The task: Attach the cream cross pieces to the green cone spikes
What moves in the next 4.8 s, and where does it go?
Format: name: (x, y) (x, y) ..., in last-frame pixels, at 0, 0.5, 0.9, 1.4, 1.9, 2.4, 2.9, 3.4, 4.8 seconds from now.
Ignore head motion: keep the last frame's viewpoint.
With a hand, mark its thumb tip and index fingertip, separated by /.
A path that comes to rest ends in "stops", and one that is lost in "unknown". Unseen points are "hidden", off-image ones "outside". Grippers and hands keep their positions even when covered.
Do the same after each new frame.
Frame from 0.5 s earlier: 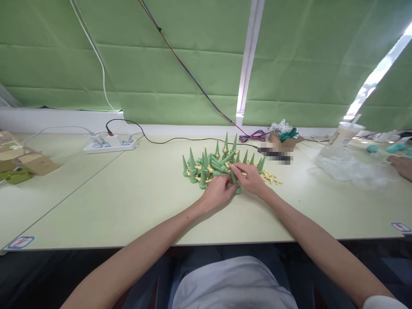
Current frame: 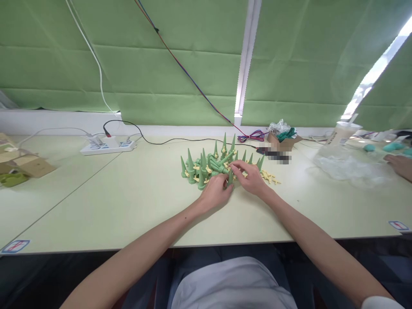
green cone spike: (230, 178) (230, 176) (231, 176) (235, 172) (246, 159) (248, 144) (244, 150) stops
left hand: (231, 184)/(226, 188) (230, 184)/(225, 187) (230, 183)/(227, 182) (239, 193)/(233, 200) stops
right hand: (233, 168)/(229, 168) (234, 165)/(231, 167) (231, 168)/(228, 168) (239, 161)/(236, 160) (256, 147)/(253, 146) (250, 130)/(248, 134) (244, 138)/(244, 143) (242, 137)/(240, 140) (266, 151)/(265, 152)

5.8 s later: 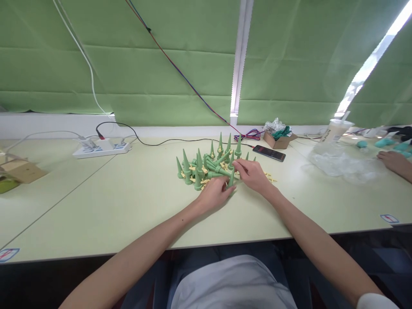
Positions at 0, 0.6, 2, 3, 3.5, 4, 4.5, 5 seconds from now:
cream cross piece: hidden (237, 171) (239, 171) (235, 168) (230, 169) (228, 171) (229, 175) (229, 174)
left hand: (234, 187)/(226, 192) (231, 184)/(222, 188) (229, 183)/(224, 179) (231, 183)/(222, 190) (231, 176)/(225, 184) (226, 171)/(224, 181) stops
right hand: (235, 163)/(234, 171) (243, 172)/(236, 171) (243, 175)/(237, 171) (235, 169)/(235, 164) (232, 168)/(233, 164) (229, 173)/(229, 169) (228, 177)/(227, 173) (228, 176)/(225, 177)

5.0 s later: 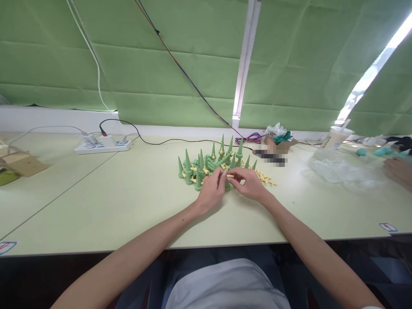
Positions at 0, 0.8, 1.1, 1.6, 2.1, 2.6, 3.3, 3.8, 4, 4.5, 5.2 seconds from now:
cream cross piece: (230, 176) (229, 176) (229, 175) (234, 169) (235, 168) (234, 168) (231, 168) (230, 171) stops
left hand: (226, 173)/(224, 181) (226, 172)/(222, 182) (226, 173)/(221, 183) (229, 174)/(226, 174) (231, 184)/(226, 189) (229, 185)/(222, 190) (228, 174)/(222, 184) stops
right hand: (229, 178)/(226, 179) (229, 181)/(224, 176) (230, 177)/(227, 177) (235, 169)/(235, 174) (236, 169)/(236, 174) (235, 169)/(234, 175) (234, 168)/(234, 175) (232, 172)/(235, 180) stops

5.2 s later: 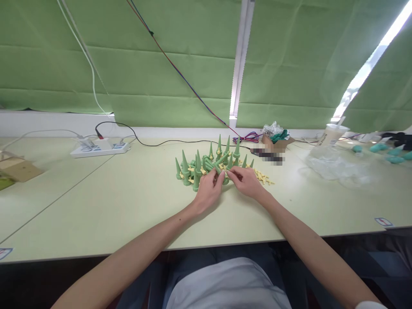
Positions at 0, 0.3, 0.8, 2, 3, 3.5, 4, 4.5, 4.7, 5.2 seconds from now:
left hand: (225, 173)/(219, 182) (227, 174)/(219, 184) (228, 181)/(228, 175) (228, 174)/(227, 184) (228, 179)/(224, 170) (221, 167)/(226, 187) (225, 171)/(228, 185) (229, 176)/(228, 181) (230, 177)/(228, 180) (229, 178)/(227, 177)

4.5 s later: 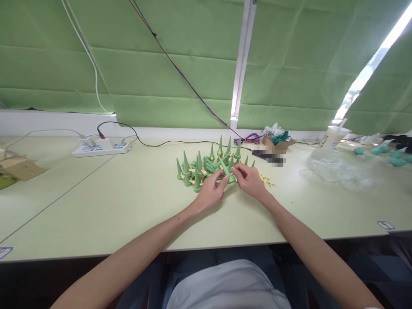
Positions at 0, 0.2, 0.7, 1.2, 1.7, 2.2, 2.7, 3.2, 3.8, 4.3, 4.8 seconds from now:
green cone spike: (227, 172) (227, 172) (227, 172) (226, 174) (226, 174) (228, 169) (227, 175) (232, 180) (230, 178) (228, 173) (226, 172)
left hand: (230, 177)/(229, 182) (231, 178)/(229, 181) (230, 179)/(228, 178) (229, 179)/(227, 179) (228, 178)/(226, 180) (228, 177)/(226, 173) (224, 172)/(229, 188) (230, 176)/(229, 188) (234, 180)/(229, 185) (233, 180)/(228, 185) (230, 177)/(231, 187)

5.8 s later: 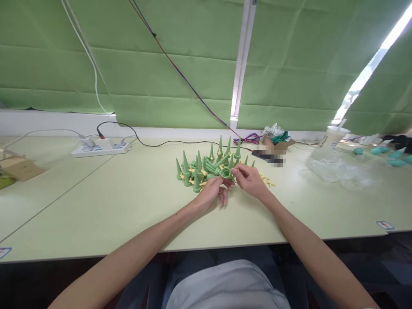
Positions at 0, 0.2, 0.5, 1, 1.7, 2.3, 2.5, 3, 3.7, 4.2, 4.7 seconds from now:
left hand: (228, 176)/(233, 185) (228, 176)/(234, 185) (229, 175)/(232, 184) (229, 174)/(231, 181) (231, 174)/(232, 175) (231, 177)/(230, 173) (231, 178)/(229, 174) (230, 177)/(226, 174) (227, 172)/(230, 186) (234, 180)/(228, 184) (234, 182)/(227, 185)

